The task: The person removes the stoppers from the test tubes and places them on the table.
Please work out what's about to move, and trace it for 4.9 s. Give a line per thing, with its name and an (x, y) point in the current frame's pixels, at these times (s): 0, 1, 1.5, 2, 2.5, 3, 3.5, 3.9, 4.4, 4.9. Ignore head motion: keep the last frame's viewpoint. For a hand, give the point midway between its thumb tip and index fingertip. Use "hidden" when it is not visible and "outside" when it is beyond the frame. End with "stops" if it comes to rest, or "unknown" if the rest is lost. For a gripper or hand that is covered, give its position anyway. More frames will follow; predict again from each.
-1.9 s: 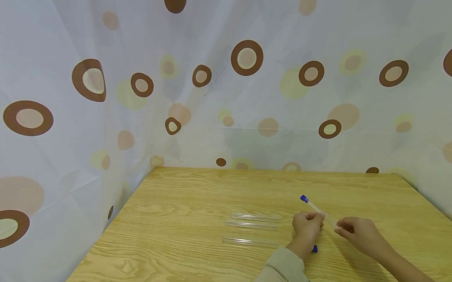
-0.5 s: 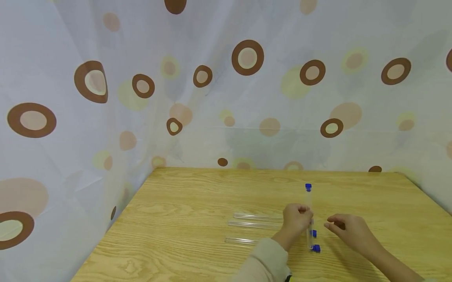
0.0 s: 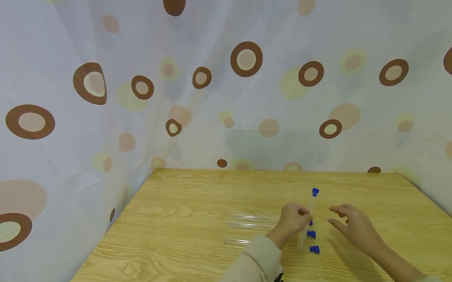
clear test tube: (307, 222) (298, 222) (291, 221) (288, 219) (289, 220) (292, 220) (291, 219) (288, 219) stops
blue stopper: (315, 192) (324, 215) (319, 221) (317, 223) (318, 224) (323, 223) (322, 222) (318, 222) (317, 220) (315, 220)
left hand: (314, 213) (305, 218) (298, 219) (295, 217) (286, 216) (278, 216) (276, 215) (273, 215) stops
right hand: (330, 214) (324, 212) (318, 219) (315, 221) (317, 223) (321, 222) (321, 220) (317, 221) (316, 218) (314, 218)

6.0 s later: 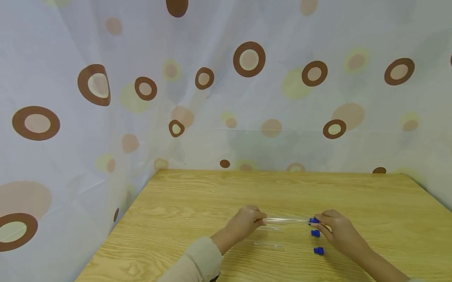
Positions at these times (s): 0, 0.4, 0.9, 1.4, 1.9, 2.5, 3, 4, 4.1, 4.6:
clear test tube: (285, 220) (285, 221) (285, 221) (284, 221) (281, 218) (279, 214) (274, 209) (267, 202) (266, 202) (263, 204)
blue stopper: (314, 220) (315, 223) (316, 226) (315, 224) (312, 223) (311, 215) (312, 210) (310, 204) stops
left hand: (270, 217) (269, 216) (269, 216) (268, 216) (266, 214) (264, 211) (259, 206) (252, 200) stops
right hand: (316, 218) (316, 219) (318, 222) (317, 221) (311, 222) (310, 215) (311, 209) (309, 204) stops

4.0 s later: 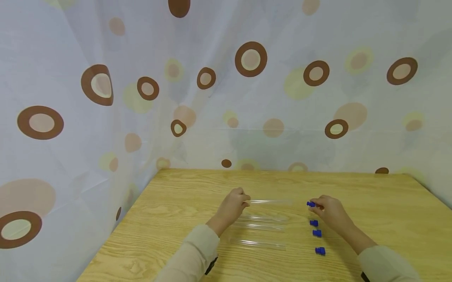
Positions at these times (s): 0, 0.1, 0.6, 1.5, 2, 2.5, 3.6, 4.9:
left hand: (254, 200) (253, 200) (251, 201) (251, 205) (253, 206) (254, 206) (254, 210) unknown

